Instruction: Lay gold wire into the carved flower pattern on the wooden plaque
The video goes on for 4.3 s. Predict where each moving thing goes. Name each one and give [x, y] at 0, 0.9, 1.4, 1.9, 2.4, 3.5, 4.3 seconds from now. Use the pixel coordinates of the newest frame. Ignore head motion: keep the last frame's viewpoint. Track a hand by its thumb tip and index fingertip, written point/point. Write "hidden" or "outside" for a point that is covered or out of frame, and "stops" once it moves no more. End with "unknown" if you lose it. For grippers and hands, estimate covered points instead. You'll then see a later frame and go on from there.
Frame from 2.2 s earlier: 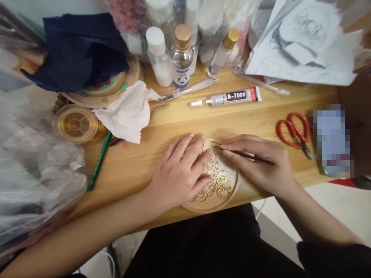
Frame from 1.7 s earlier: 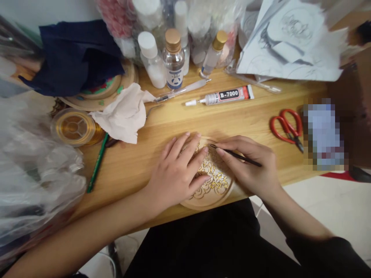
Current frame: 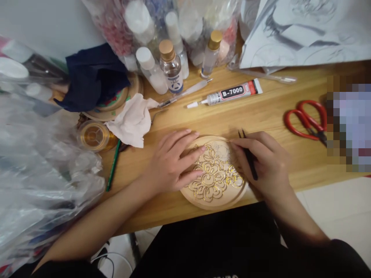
black tweezers: [248, 155] [248, 155] [248, 155] [248, 155] [248, 155] [282, 147] [234, 144]
left hand: [203, 172]/[205, 150] [205, 174]/[204, 146] [206, 175]/[205, 146] [206, 177]/[206, 149] [205, 176]/[206, 148] [208, 186]/[207, 149] [216, 192]/[205, 150]
right hand: [234, 148]/[229, 144] [235, 148]/[228, 143] [235, 148]/[228, 143] [234, 148]/[228, 143] [235, 149]/[229, 142] [257, 140]/[254, 125] [217, 149]/[215, 144]

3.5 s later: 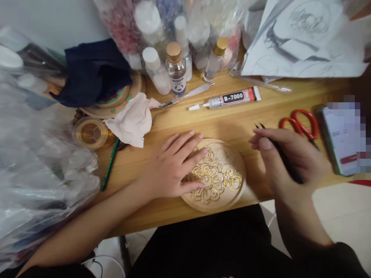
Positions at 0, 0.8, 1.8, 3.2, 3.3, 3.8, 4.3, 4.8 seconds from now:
black tweezers: [279, 153] [235, 148] [237, 152] [226, 163] [224, 166] [228, 164] [229, 164] [221, 169]
left hand: [207, 187]/[206, 151] [215, 194]/[204, 153] [212, 190]/[205, 152] [210, 185]/[204, 153] [210, 185]/[204, 153] [210, 184]/[204, 153] [209, 184]/[204, 153] [207, 182]/[204, 153]
right hand: [256, 145]/[254, 130] [217, 152]/[216, 147] [219, 153]/[218, 146] [213, 159]/[209, 156] [213, 160]/[208, 157] [215, 160]/[211, 155] [216, 159]/[213, 154] [212, 161]/[207, 158]

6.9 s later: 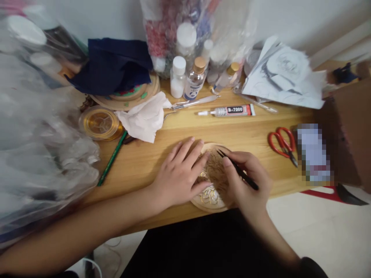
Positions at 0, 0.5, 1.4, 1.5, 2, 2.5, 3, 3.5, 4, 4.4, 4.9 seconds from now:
black tweezers: [238, 169] [243, 168] [233, 161] [233, 161] [232, 162] [230, 164] stops
round wooden plaque with flower pattern: [214, 177] [218, 176] [220, 175] [220, 175] [219, 175] [221, 172] [219, 169] stops
left hand: [211, 181]/[208, 153] [220, 188]/[207, 155] [222, 185]/[208, 156] [221, 186]/[208, 156] [220, 187]/[207, 157] [207, 182]/[209, 154] [203, 176]/[206, 153] stops
right hand: [224, 161]/[225, 157] [231, 164]/[226, 159] [226, 157]/[219, 155] stops

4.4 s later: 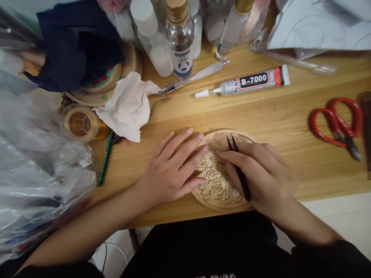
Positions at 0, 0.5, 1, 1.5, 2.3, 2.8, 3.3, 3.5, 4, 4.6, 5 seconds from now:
black tweezers: [239, 168] [239, 168] [239, 168] [279, 161] [245, 170] [243, 157] [244, 154] [242, 157] [241, 163] [244, 166] [244, 166]
left hand: [207, 179]/[207, 149] [206, 180]/[211, 151] [208, 181]/[209, 150] [210, 197]/[210, 150] [226, 221]/[208, 155] [224, 214]/[209, 157] stops
right hand: [227, 160]/[222, 154] [228, 160]/[221, 155] [227, 159]/[220, 155] [253, 155]/[246, 144] [222, 165]/[214, 155] [219, 158]/[212, 151] [218, 154]/[213, 147] [218, 157]/[213, 150] [217, 157]/[214, 153] [222, 160]/[218, 155] [221, 160]/[217, 154]

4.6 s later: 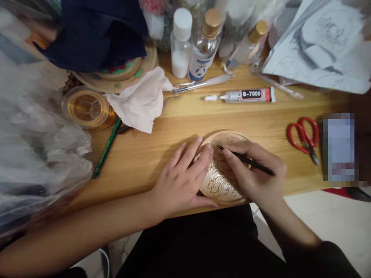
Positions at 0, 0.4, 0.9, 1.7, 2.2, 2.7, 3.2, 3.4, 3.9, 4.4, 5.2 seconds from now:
black tweezers: [246, 160] [245, 160] [246, 162] [239, 166] [293, 157] [272, 162] [259, 160] [257, 159] [275, 159] [259, 159] [250, 164]
round wooden plaque with flower pattern: [226, 168] [225, 168] [225, 168] [228, 168] [232, 168] [238, 164] [239, 163] [241, 163] [239, 162] stops
left hand: [223, 207]/[212, 153] [223, 206]/[212, 154] [222, 206]/[213, 153] [224, 203]/[213, 155] [223, 206]/[212, 153] [242, 198]/[220, 154] [244, 199]/[222, 154] [244, 199]/[222, 153] [243, 207]/[221, 154] [241, 199]/[221, 152] [238, 197]/[223, 153]
right hand: [226, 155]/[224, 150] [225, 155]/[223, 150] [226, 157]/[225, 150] [222, 156]/[220, 154] [276, 142]/[270, 138] [248, 156]/[247, 150] [240, 156]/[235, 154] [238, 155]/[234, 153] [253, 151]/[251, 150] [237, 156]/[237, 151] [231, 157]/[228, 153]

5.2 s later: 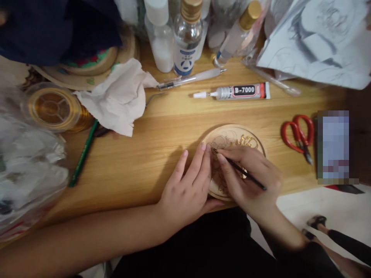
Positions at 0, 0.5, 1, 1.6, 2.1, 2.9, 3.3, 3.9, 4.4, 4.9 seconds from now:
black tweezers: [239, 169] [241, 167] [235, 169] [252, 167] [246, 165] [245, 155] [240, 156] [224, 173] [258, 178] [238, 173]
left hand: [229, 201]/[213, 155] [225, 197]/[214, 155] [224, 194]/[215, 154] [227, 199]/[212, 155] [224, 197]/[212, 154] [222, 194]/[213, 154] [223, 196]/[214, 154] stops
right hand: [220, 161]/[217, 158] [220, 159]/[219, 154] [217, 159]/[216, 158] [229, 159]/[229, 154] [223, 161]/[222, 157] [225, 160]/[216, 159] [223, 161]/[213, 163] [192, 177]/[220, 170] [230, 164]/[234, 154] [221, 160]/[223, 152]

